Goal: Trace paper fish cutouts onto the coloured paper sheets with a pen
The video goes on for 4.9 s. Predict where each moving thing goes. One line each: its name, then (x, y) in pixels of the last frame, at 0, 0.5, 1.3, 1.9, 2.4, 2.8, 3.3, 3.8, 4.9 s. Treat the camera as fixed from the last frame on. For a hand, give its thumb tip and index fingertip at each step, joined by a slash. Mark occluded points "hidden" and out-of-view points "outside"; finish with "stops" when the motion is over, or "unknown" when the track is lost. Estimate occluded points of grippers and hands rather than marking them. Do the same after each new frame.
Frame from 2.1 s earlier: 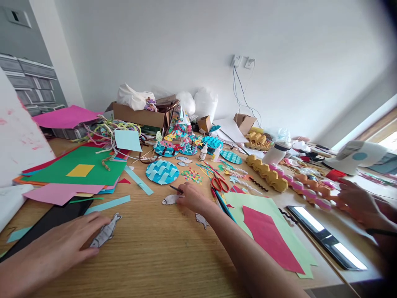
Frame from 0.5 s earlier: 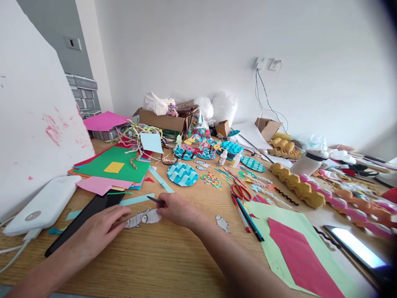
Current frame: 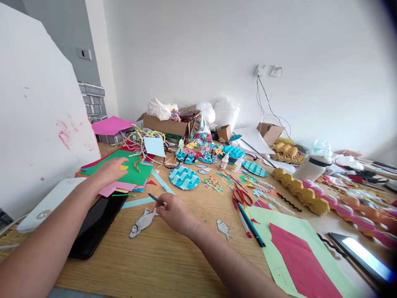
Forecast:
green paper sheet: (127, 168) (127, 168) (127, 168) (124, 164) (122, 163) (119, 162) (108, 152) (102, 133) (211, 259)
pen with black cap: (156, 199) (169, 203) (171, 203) (171, 204) (176, 194) (150, 167) (156, 159) (165, 150) outside
small yellow paper square: (123, 168) (123, 169) (119, 177) stops
right hand: (158, 210)/(155, 210) (170, 211)/(166, 213) (172, 210)/(167, 213) (172, 211)/(168, 214) (168, 204)/(162, 201) (147, 180)/(140, 167) (147, 164)/(144, 164) (152, 152)/(154, 153) outside

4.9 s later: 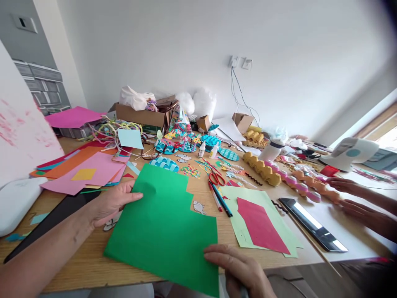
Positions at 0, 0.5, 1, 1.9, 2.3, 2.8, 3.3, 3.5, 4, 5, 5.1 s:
green paper sheet: (163, 225) (165, 223) (180, 231) (179, 236) (177, 235) (175, 233) (177, 229) (177, 229) (172, 228) stops
pen with black cap: (244, 291) (222, 207) (230, 222) (216, 213) (208, 205) (199, 198) (203, 188) (204, 188) (204, 207) (208, 249) (211, 249)
small paper fish cutout: (198, 207) (198, 207) (198, 207) (198, 207) (198, 207) (197, 204) (199, 197) stops
left hand: (147, 195)/(153, 187) (155, 188)/(161, 179) (154, 187)/(159, 185) (126, 216)/(137, 209) (148, 260)/(168, 236) (147, 295)/(170, 237) (161, 272)/(174, 233) (164, 269)/(175, 232) (150, 233)/(160, 216) (115, 213)/(128, 201) (115, 212)/(128, 200)
right hand: (224, 274)/(206, 259) (209, 209)/(205, 210) (213, 232)/(214, 235) (211, 223)/(202, 220) (206, 210)/(206, 213) (201, 209)/(201, 204) (204, 195)/(202, 194) (205, 194)/(204, 193) (202, 212)/(199, 212) (212, 249)/(202, 248) (215, 250)/(205, 248)

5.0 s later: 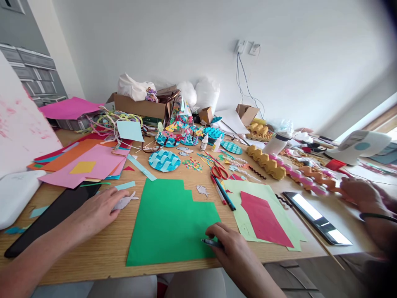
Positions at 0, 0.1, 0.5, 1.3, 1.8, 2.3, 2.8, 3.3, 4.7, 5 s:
green paper sheet: (172, 223) (172, 223) (172, 223) (172, 223) (172, 223) (172, 223) (167, 224) (167, 226) stops
pen with black cap: (211, 243) (214, 243) (220, 241) (236, 234) (232, 214) (217, 204) (207, 208) (208, 206) (225, 198) (214, 206)
medium paper fish cutout: (124, 202) (124, 201) (123, 194) (141, 199) (205, 222) (203, 213) (196, 214) stops
left hand: (116, 207)/(129, 195) (117, 205)/(130, 194) (119, 200)/(129, 190) (136, 203)/(146, 186) (190, 225)/(206, 212) (178, 255)/(194, 232) (175, 249)/(190, 235) (183, 236)/(195, 223) (181, 234)/(192, 223) (181, 233)/(193, 222)
right hand: (215, 243)/(205, 242) (218, 244)/(208, 241) (223, 241)/(212, 239) (213, 229)/(212, 234) (215, 218)/(215, 218) (215, 212)/(212, 211) (209, 216)/(205, 215) (211, 216)/(206, 213) (222, 206)/(216, 203) (213, 217)/(210, 216)

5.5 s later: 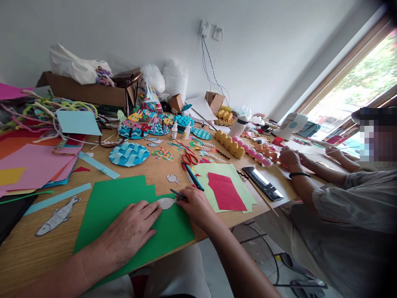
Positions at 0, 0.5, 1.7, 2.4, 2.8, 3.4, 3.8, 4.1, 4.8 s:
pen with black cap: (178, 194) (197, 166) (170, 193) (194, 182) (191, 190) (188, 195) (180, 198) (177, 209) (191, 195)
left hand: (152, 226)/(164, 212) (152, 225)/(164, 212) (152, 226)/(165, 209) (152, 223)/(163, 209) (152, 224)/(163, 209) (151, 224)/(163, 208) (152, 221)/(163, 209) (152, 220)/(165, 208) (158, 201)/(161, 209)
right hand: (179, 201)/(178, 203) (193, 176)/(184, 168) (175, 201)/(169, 199) (188, 174)/(185, 159) (189, 189)/(179, 180) (185, 194)/(176, 185) (174, 194)/(168, 181) (169, 199)/(165, 195) (180, 201)/(179, 200)

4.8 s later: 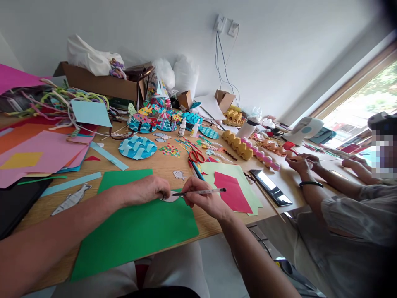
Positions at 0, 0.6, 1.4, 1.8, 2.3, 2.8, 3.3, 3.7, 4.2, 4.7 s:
pen with black cap: (198, 192) (188, 192) (190, 191) (189, 192) (187, 192) (186, 196) (186, 197) (188, 194) (191, 196) (194, 196)
right hand: (187, 197)/(186, 196) (178, 200)/(174, 200) (178, 200)/(174, 201) (178, 200)/(174, 201) (176, 199)/(172, 202) (171, 201)/(167, 203) (170, 200)/(167, 202) (177, 201)/(173, 202) (178, 201)/(175, 203) (181, 201)/(178, 203)

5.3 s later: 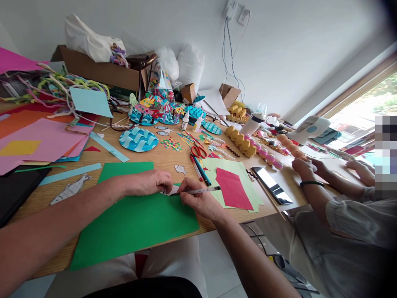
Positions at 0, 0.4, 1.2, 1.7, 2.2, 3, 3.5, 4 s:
pen with black cap: (198, 190) (192, 192) (197, 193) (198, 191) (198, 188) (203, 184) (203, 184) (206, 185)
left hand: (162, 189)/(165, 197) (161, 189)/(166, 197) (161, 188)/(166, 196) (163, 188)/(172, 197) (163, 188)/(170, 197) (173, 190)/(168, 198) (174, 190)/(179, 196) (177, 191)/(182, 194)
right hand: (182, 195)/(182, 196) (178, 195)/(175, 197) (183, 195)/(182, 198) (185, 196)/(182, 197) (187, 194)/(185, 194) (191, 189)/(190, 189) (190, 189)/(189, 190) (194, 191)/(193, 192)

